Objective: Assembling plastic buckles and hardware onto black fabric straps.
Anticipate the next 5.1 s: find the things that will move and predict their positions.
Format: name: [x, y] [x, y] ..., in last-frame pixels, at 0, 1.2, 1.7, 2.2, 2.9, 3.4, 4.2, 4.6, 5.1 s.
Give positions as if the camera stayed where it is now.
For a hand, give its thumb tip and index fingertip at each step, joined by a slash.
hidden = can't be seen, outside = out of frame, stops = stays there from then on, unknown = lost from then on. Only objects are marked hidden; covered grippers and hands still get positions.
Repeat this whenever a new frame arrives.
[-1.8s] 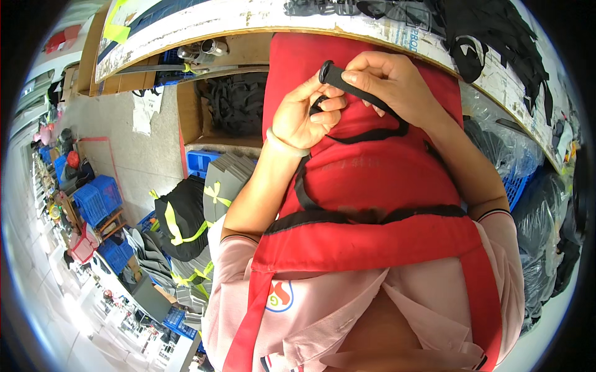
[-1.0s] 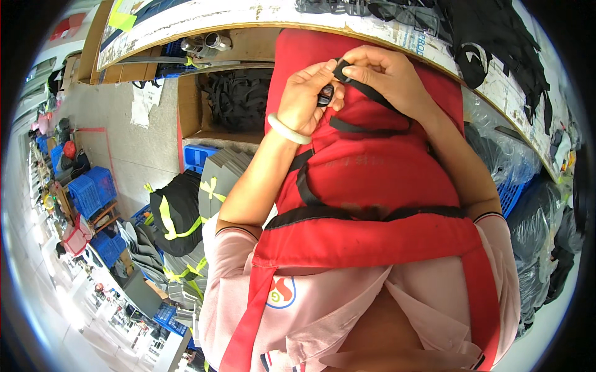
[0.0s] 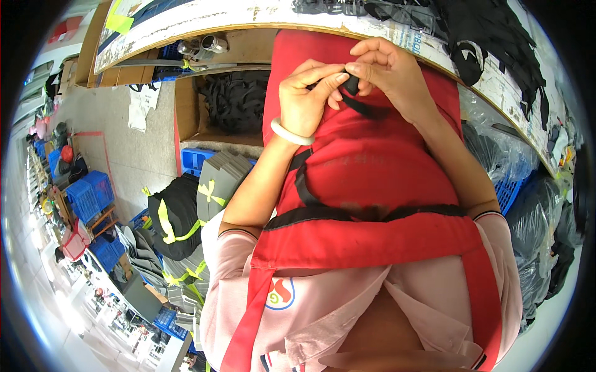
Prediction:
black fabric strap: [361, 107] [347, 101] [330, 113] hidden hidden hidden hidden hidden hidden
black plastic buckle: [348, 74] [324, 88] [318, 110] hidden hidden hidden hidden hidden hidden
black plastic buckle: hidden hidden hidden [192, 123] [334, 82] [375, 70] [359, 103] [339, 84] [342, 74]
black fabric strap: hidden hidden hidden hidden hidden [397, 43] [392, 112] [396, 89] [390, 130]
left hand: [342, 77]/[343, 66] [308, 96]/[313, 91] [304, 110]/[309, 103] [183, 114]/[184, 104] [339, 87]/[342, 87] [363, 68]/[379, 73] [354, 104]/[359, 112] [330, 86]/[339, 91] [339, 86]/[343, 80]
right hand: [353, 66]/[354, 57] [348, 63]/[343, 72] [330, 94]/[327, 102] [480, 48]/[475, 32] unknown

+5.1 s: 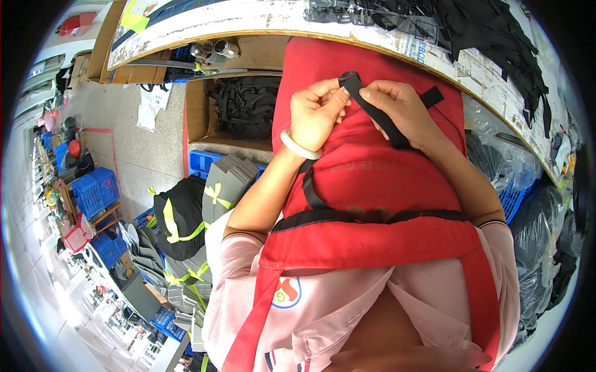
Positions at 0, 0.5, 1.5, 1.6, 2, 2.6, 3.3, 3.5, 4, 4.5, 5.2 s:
black plastic buckle: [349, 81] [347, 80] [351, 73] [349, 71] [351, 78] [351, 76] [354, 82] [354, 95] hidden hidden hidden
black fabric strap: [394, 135] [396, 131] [389, 119] [390, 119] [388, 122] [356, 83] [334, 53] [357, 63] hidden hidden hidden
left hand: [346, 92]/[351, 86] [345, 91]/[346, 80] [349, 86]/[348, 77] [349, 86]/[348, 77] [338, 77]/[351, 77] [347, 75]/[348, 68] [348, 89]/[349, 78] [345, 99]/[347, 89] [212, 116]/[201, 108] [374, 4]/outside outside
right hand: [365, 92]/[364, 109] [365, 83]/[359, 97] [361, 72]/[358, 81] [361, 68]/[357, 75] [361, 79]/[358, 75] [367, 79]/[365, 74] [365, 74]/[360, 76] [361, 74]/[356, 81] [354, 92]/[351, 96] [354, 97]/[352, 100] [356, 94]/[356, 97]

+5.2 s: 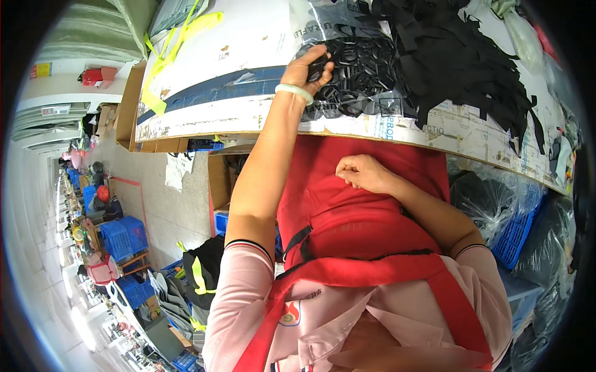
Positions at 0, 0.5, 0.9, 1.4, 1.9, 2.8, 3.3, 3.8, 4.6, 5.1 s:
handful of black plastic buckles: [317, 65] [336, 126] [336, 161] [330, 174] [336, 191] [337, 195] [339, 203] [327, 175] [328, 193] [333, 189]
black plastic buckle: hidden hidden hidden [350, 155] [353, 171] [360, 197] [364, 184] [348, 160] [343, 166] [345, 162]
black fabric strap: hidden hidden hidden hidden hidden [353, 165] [357, 161] [360, 199] [347, 157] [349, 173]
left hand: [321, 45]/[325, 48] [328, 93]/[347, 102] [326, 130]/[352, 136] [331, 148]/[343, 151] [352, 175]/[357, 168] [357, 200]/[361, 195] [361, 189]/[364, 186] [347, 168]/[349, 162] [340, 171]/[344, 164] [342, 167]/[344, 160]
right hand: [340, 175]/[341, 177] [367, 130]/[363, 122] [355, 154]/[352, 148] [361, 158]/[359, 160] [371, 164]/[371, 170] [383, 188]/[386, 180] [363, 161]/[361, 163] [356, 170]/[355, 178] [355, 167]/[352, 163] [354, 173]/[359, 169]

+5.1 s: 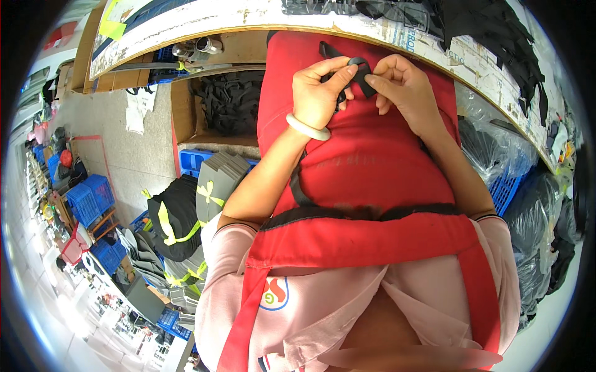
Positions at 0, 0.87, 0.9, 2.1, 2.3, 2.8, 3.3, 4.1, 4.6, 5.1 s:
handful of black plastic buckles: [339, 97] [207, 135] [215, 133] [338, 110] [327, 97] [335, 100] [334, 73] [338, 85] [338, 89] [325, 74]
black plastic buckle: hidden hidden hidden [360, 81] [343, 72] [355, 68] [363, 56] [363, 61] [359, 61] [357, 62]
black fabric strap: hidden hidden hidden hidden hidden [458, 24] [403, 118] [409, 119] [385, 92] [370, 95]
left hand: [354, 71]/[355, 64] [195, 113]/[199, 105] [208, 108]/[216, 101] [352, 80]/[359, 92] [334, 69]/[349, 79] [350, 69]/[356, 79] [362, 69]/[365, 61] [361, 76]/[363, 65] [352, 59]/[359, 62] [355, 67]/[355, 59]
right hand: [370, 79]/[373, 77] [335, 73]/[333, 78] [329, 79]/[326, 81] [389, 79]/[384, 71] [454, 41]/[445, 26] [476, 50]/[474, 41] [380, 78]/[377, 90] [378, 61]/[371, 69] [385, 59]/[381, 55] [371, 59]/[368, 60]

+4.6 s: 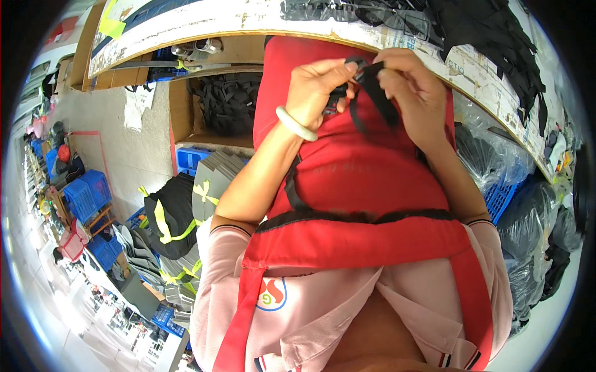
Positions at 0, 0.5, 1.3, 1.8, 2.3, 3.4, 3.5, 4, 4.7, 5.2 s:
handful of black plastic buckles: [335, 98] [323, 83] [311, 103] [305, 115] [316, 108] [329, 96] [330, 96] [331, 100] [331, 106] [245, 124]
black fabric strap: [382, 102] [367, 105] hidden hidden hidden hidden hidden hidden hidden hidden
black plastic buckle: hidden hidden hidden [332, 74] [316, 76] [358, 76] [359, 76] [359, 76] [351, 76] [357, 88]
black fabric strap: hidden hidden hidden hidden [447, 46] [389, 125] [391, 124] [387, 117] [358, 87] [350, 73]
left hand: [350, 68]/[358, 71] [353, 76]/[353, 67] [254, 100]/[256, 81] [316, 81]/[322, 72] [326, 76]/[326, 79] [355, 91]/[360, 78] [357, 91]/[361, 76] [351, 88]/[356, 77] [347, 76]/[352, 76] [350, 90]/[353, 82]
right hand: [384, 70]/[380, 66] [369, 69]/[366, 69] [319, 98]/[316, 103] [345, 77]/[339, 83] [442, 50]/[442, 37] [372, 86]/[366, 96] [374, 81]/[367, 93] [374, 71]/[361, 73] [369, 81]/[366, 75] [370, 83]/[365, 94]

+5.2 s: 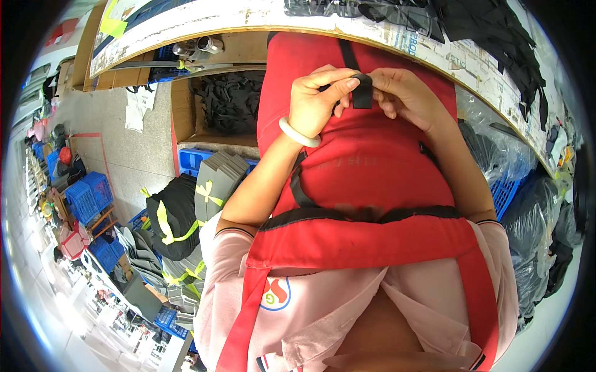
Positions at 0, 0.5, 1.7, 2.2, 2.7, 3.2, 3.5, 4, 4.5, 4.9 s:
handful of black plastic buckles: [249, 119] [188, 140] [330, 96] [335, 98] [336, 103] [329, 104] [320, 81] [322, 75] hidden hidden
black fabric strap: [354, 67] [248, 86] hidden hidden hidden hidden hidden hidden hidden hidden
black plastic buckle: hidden hidden [340, 70] [345, 74] [352, 80] [346, 72] [348, 58] stops
black fabric strap: hidden hidden hidden hidden [447, 41] [456, 37] [381, 92] [386, 92] [387, 88] [376, 93]
left hand: [354, 84]/[357, 75] [176, 123]/[182, 112] [340, 74]/[344, 77] [345, 78]/[348, 83] [342, 77]/[351, 89] [344, 77]/[349, 82] [346, 70]/[351, 67] [345, 66]/[344, 58] stops
right hand: [373, 76]/[369, 88] [359, 69]/[355, 76] [460, 15]/[459, 7] [451, 42]/[454, 34] [443, 25]/[445, 17] [468, 32]/[462, 24] [374, 75]/[369, 75] [373, 67]/[366, 75] [366, 51]/[360, 62] [362, 51]/[358, 60]

